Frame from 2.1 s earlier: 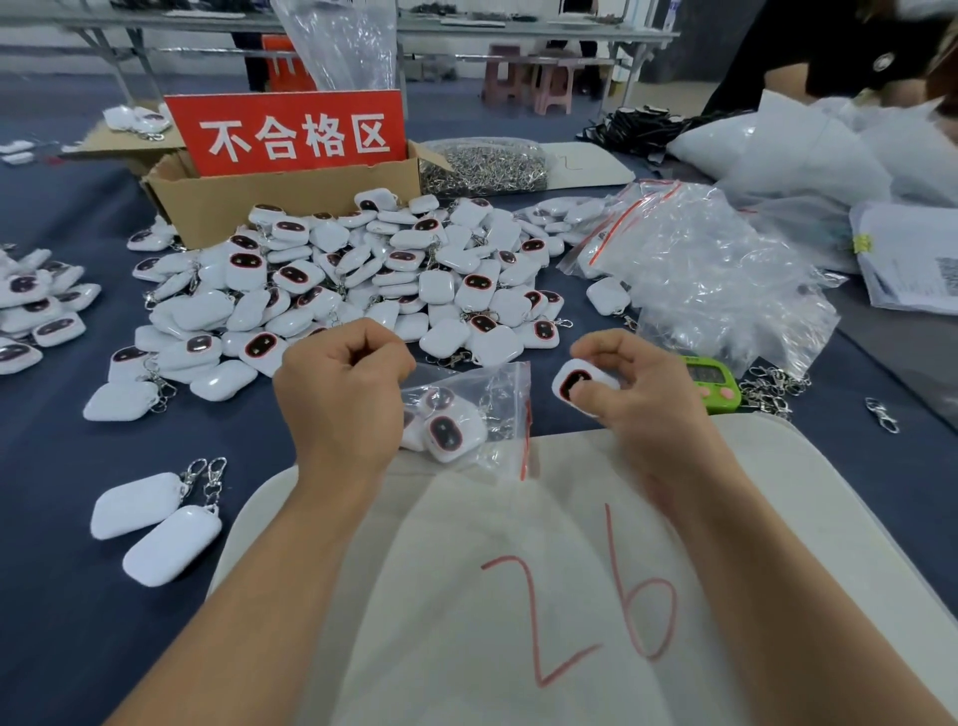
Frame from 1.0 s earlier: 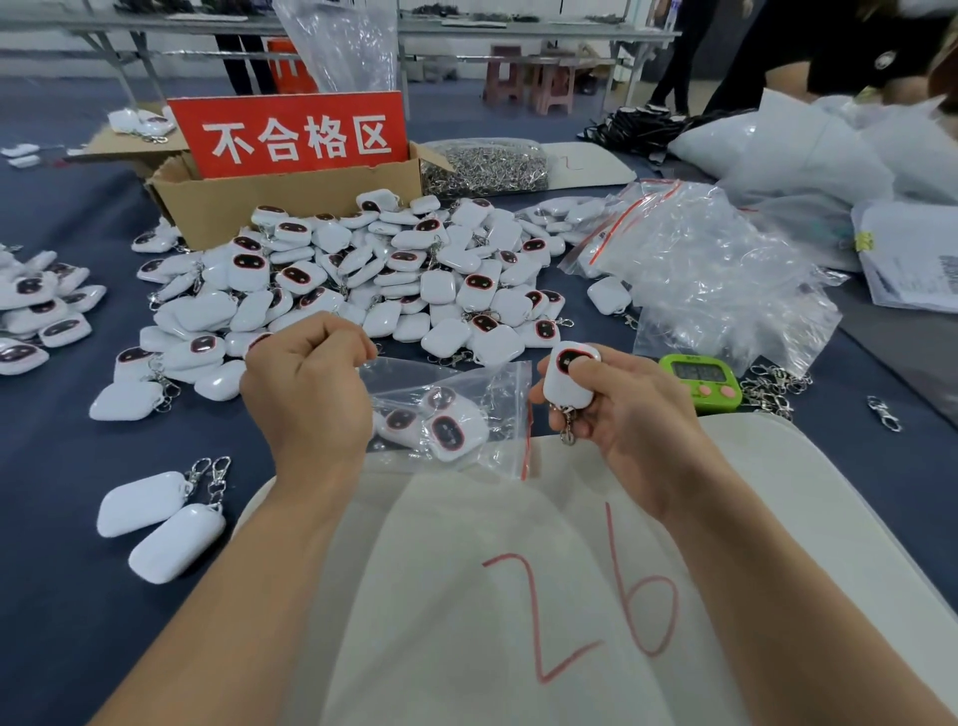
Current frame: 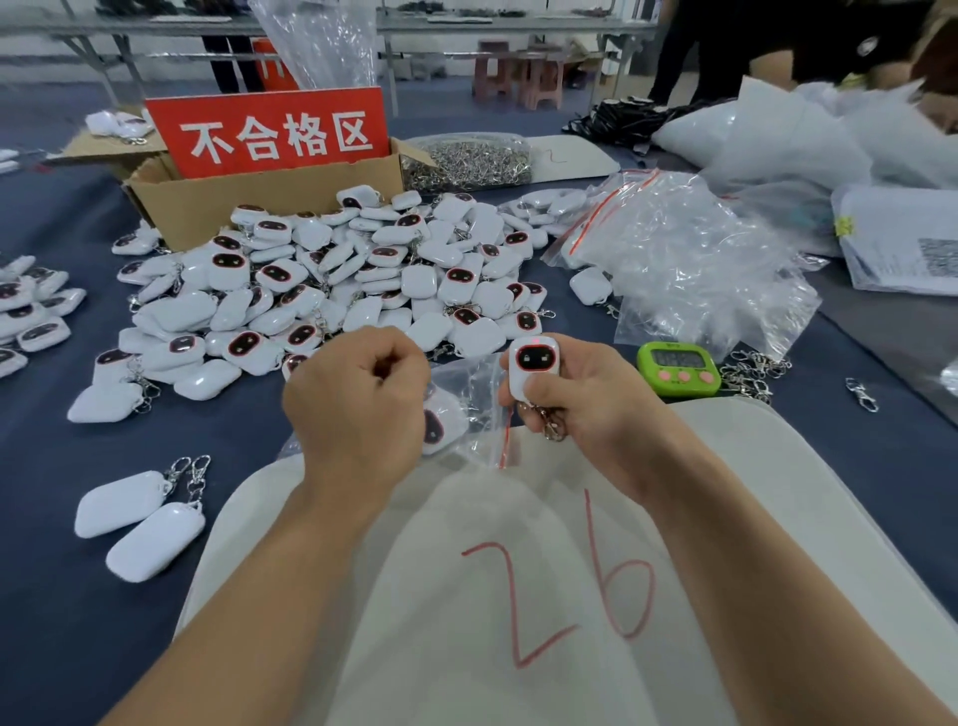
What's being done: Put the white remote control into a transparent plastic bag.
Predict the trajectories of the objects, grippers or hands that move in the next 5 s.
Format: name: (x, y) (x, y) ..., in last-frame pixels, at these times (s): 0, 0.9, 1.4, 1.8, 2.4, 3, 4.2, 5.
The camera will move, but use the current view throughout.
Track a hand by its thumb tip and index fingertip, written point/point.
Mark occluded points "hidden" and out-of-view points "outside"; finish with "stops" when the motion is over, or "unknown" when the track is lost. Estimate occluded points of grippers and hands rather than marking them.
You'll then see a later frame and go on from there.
clear zip bag with remotes: (442, 418) (415, 408) (423, 416) (372, 397) (410, 411) (421, 415) (418, 419) (430, 425)
white keychain remote: (534, 368) (505, 361) (512, 349) (509, 383) hidden hidden hidden hidden
white keychain remote: (477, 338) (477, 338) (477, 338) (477, 338) (477, 338) (497, 341) (479, 323) (469, 352)
left hand: (405, 367)/(425, 367) (491, 386)/(491, 317) (411, 300)/(412, 354) (492, 407)/(472, 424) (265, 333)/(292, 352) (306, 327)/(303, 374) (455, 332)/(462, 288) (462, 336)/(475, 314)
right hand: (522, 386)/(504, 379) (519, 366)/(501, 359) (527, 359)/(537, 370) (517, 386)/(519, 384) (563, 348)/(527, 322) (524, 338)/(505, 341) (474, 349)/(484, 348) (489, 338)/(479, 367)

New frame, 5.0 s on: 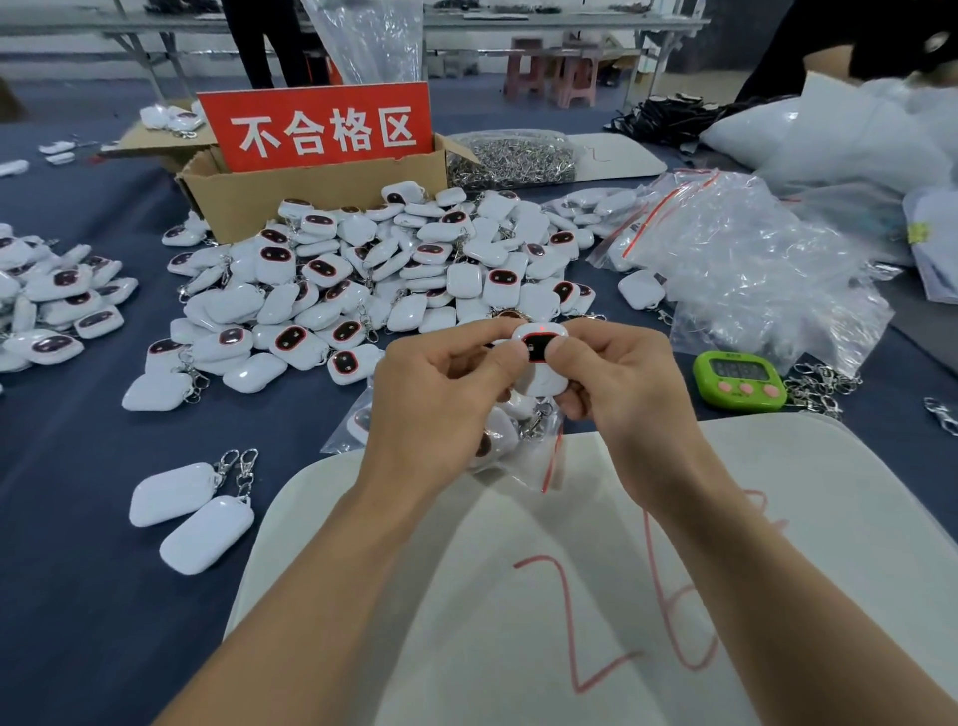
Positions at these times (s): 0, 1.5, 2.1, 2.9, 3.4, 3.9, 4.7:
clear zip bag with remotes: (486, 431) (496, 426) (485, 429) (499, 429) (498, 427) (422, 391) (480, 418)
white keychain remote: (539, 358) (550, 355) (533, 337) (532, 325) (543, 341) (598, 342) hidden
left hand: (523, 340)/(537, 317) (528, 363)/(528, 322) (502, 322)/(508, 303) (510, 343)/(488, 292) (511, 360)/(526, 306) (588, 415)/(535, 402) (407, 312)/(422, 365)
right hand: (549, 343)/(534, 372) (562, 361)/(552, 343) (542, 339)/(535, 330) (548, 358)/(557, 337) (550, 361)/(562, 332) (611, 344)/(607, 332) (608, 357)/(599, 307)

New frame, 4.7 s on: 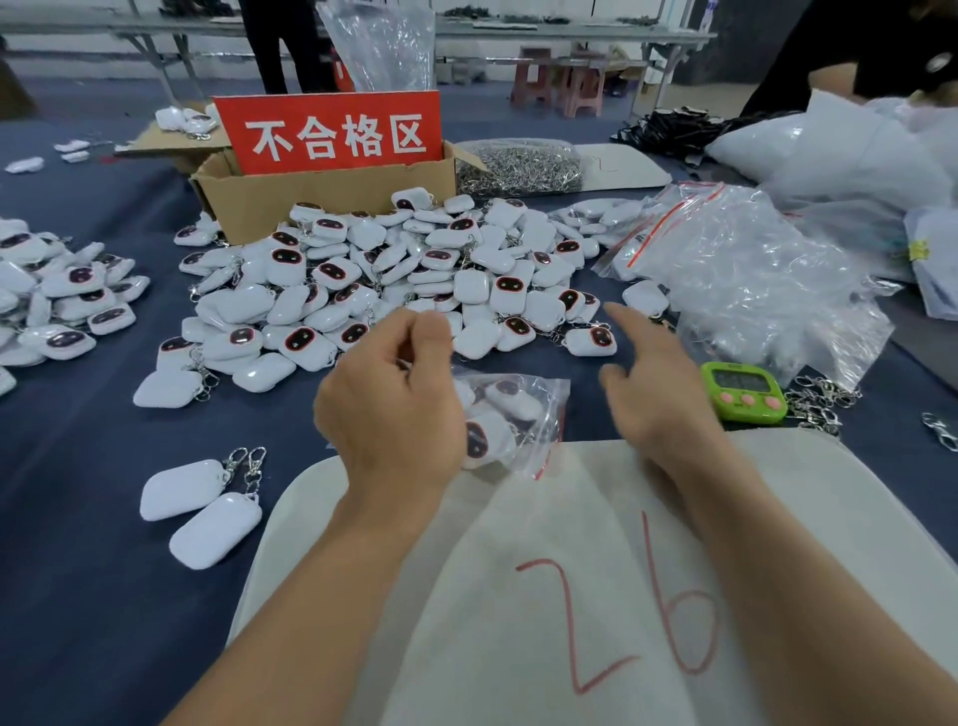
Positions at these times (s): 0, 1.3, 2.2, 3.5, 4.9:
clear zip bag with remotes: (486, 422) (463, 419) (500, 428) (513, 426) (526, 415)
white keychain remote: (590, 341) (618, 336) (545, 380) (546, 358) (572, 368)
left hand: (418, 316)/(430, 369) (339, 347)/(362, 325) (538, 361)/(541, 332) (516, 366)/(533, 335) (539, 351)/(546, 328)
right hand: (612, 365)/(604, 316) (614, 327)/(594, 336) (549, 381)/(524, 396) (562, 379)/(551, 349) (580, 365)/(581, 349)

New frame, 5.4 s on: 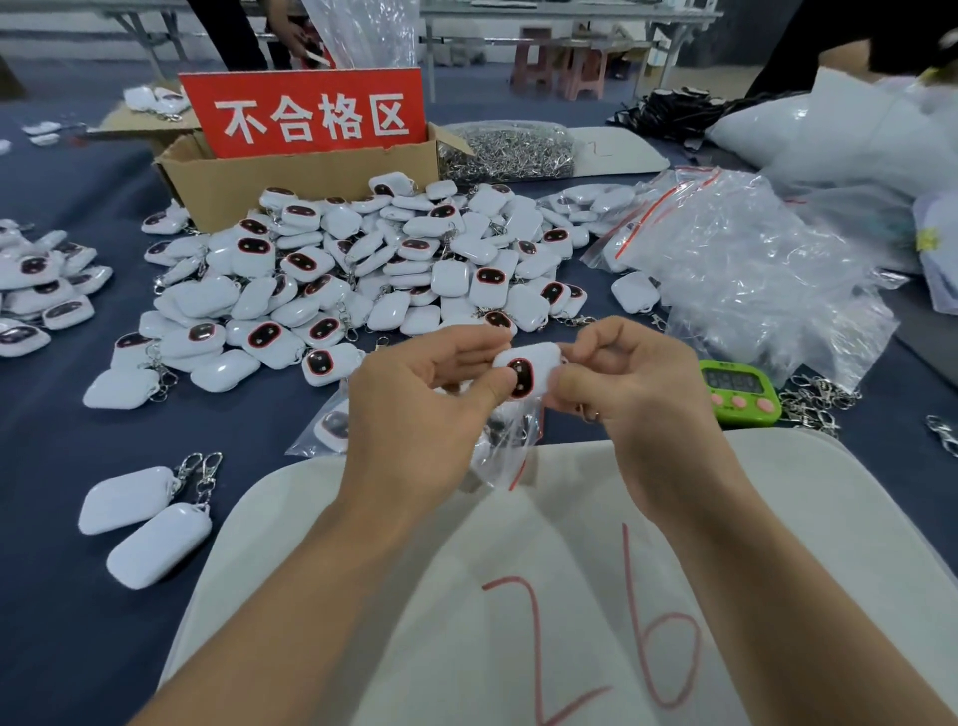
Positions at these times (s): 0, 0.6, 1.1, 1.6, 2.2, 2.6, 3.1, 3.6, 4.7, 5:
clear zip bag with remotes: (479, 434) (354, 406) (362, 295) (341, 391) (326, 405) stops
white keychain remote: (527, 370) (508, 365) hidden hidden hidden hidden hidden hidden hidden hidden
white keychain remote: (495, 323) (495, 323) (495, 323) (510, 354) (524, 380) (532, 367) (532, 374) (521, 382) (547, 364) (544, 356)
left hand: (512, 373)/(509, 332) (498, 372)/(521, 291) (284, 236)/(274, 163) (484, 403)/(498, 375) (526, 381)/(540, 331) (528, 358)/(524, 326) (532, 370)/(541, 322) (515, 367)/(547, 336) (523, 379)/(520, 312) (521, 365)/(518, 310)
right hand: (551, 385)/(573, 363) (517, 395)/(503, 377) (553, 371)/(526, 329) (511, 365)/(503, 314) (532, 416)/(527, 323) (543, 362)/(521, 336) (545, 366)/(511, 361) (534, 387)/(501, 374) (555, 363)/(547, 349) (551, 366)/(544, 340)

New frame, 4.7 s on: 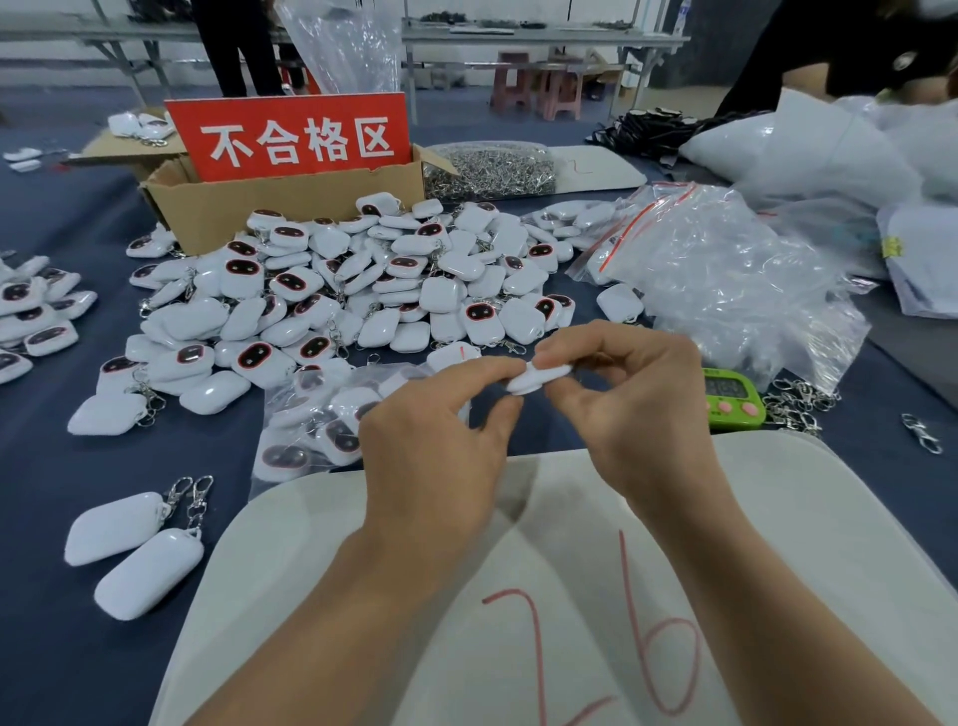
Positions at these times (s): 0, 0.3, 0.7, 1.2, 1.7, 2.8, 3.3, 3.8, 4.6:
clear zip bag with remotes: (326, 424) (326, 424) (326, 424) (326, 424) (321, 423) (361, 420) (309, 422) stops
white keychain remote: (539, 376) (535, 368) (538, 369) (540, 364) (484, 374) hidden hidden hidden hidden
white keychain remote: (452, 356) (452, 356) (452, 356) (452, 356) hidden (562, 372) (530, 385) stops
left hand: (515, 392)/(510, 326) (513, 378)/(509, 324) (526, 375)/(528, 368) (483, 356)/(480, 359) (464, 387)/(471, 303) (500, 422)/(512, 362) (493, 380)/(499, 339) (514, 374)/(537, 357) (513, 374)/(532, 350)
right hand: (546, 375)/(537, 361) (543, 378)/(534, 353) (561, 339)/(525, 366) (534, 380)/(530, 373) (492, 386)/(468, 368) (565, 348)/(558, 370) (529, 391)/(512, 387) (529, 385)/(505, 398) (517, 416)/(500, 396)

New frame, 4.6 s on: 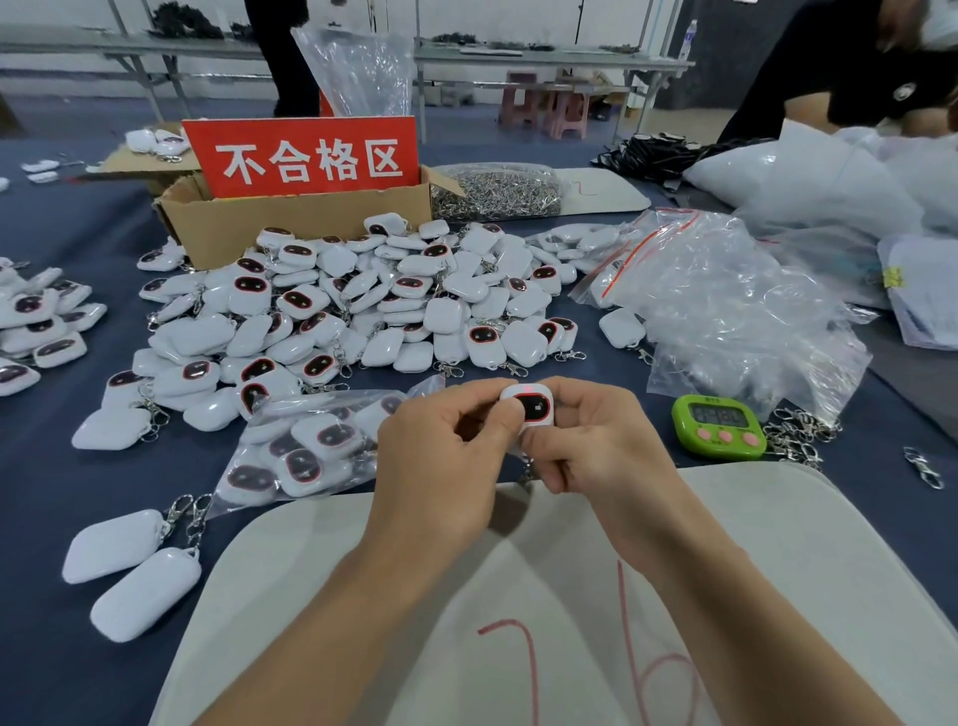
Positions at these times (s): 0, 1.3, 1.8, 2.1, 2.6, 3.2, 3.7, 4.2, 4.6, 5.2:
clear zip bag with remotes: (314, 445) (314, 445) (299, 450) (296, 450) (312, 425) (329, 450) (295, 453) stops
white keychain remote: (527, 415) (515, 398) (525, 392) (474, 403) hidden hidden hidden hidden hidden hidden
white keychain remote: (485, 344) (485, 344) (485, 344) (485, 344) (485, 344) (514, 387) (525, 414) (519, 419) stops
left hand: (515, 401)/(534, 377) (495, 383)/(500, 420) (460, 421)/(454, 385) (440, 393)/(429, 312) (345, 352)/(343, 281) (466, 438)/(484, 413) (491, 403)/(503, 371) (502, 405)/(544, 388) (506, 398)/(523, 390) (506, 399)/(530, 389)
right hand: (518, 443)/(501, 421) (536, 392)/(525, 431) (540, 381)/(543, 427) (484, 401)/(491, 419) (538, 366)/(506, 327) (521, 398)/(509, 359) (520, 419)/(502, 414) (527, 415)/(500, 416) (517, 415)/(488, 418) (520, 431)/(494, 411)

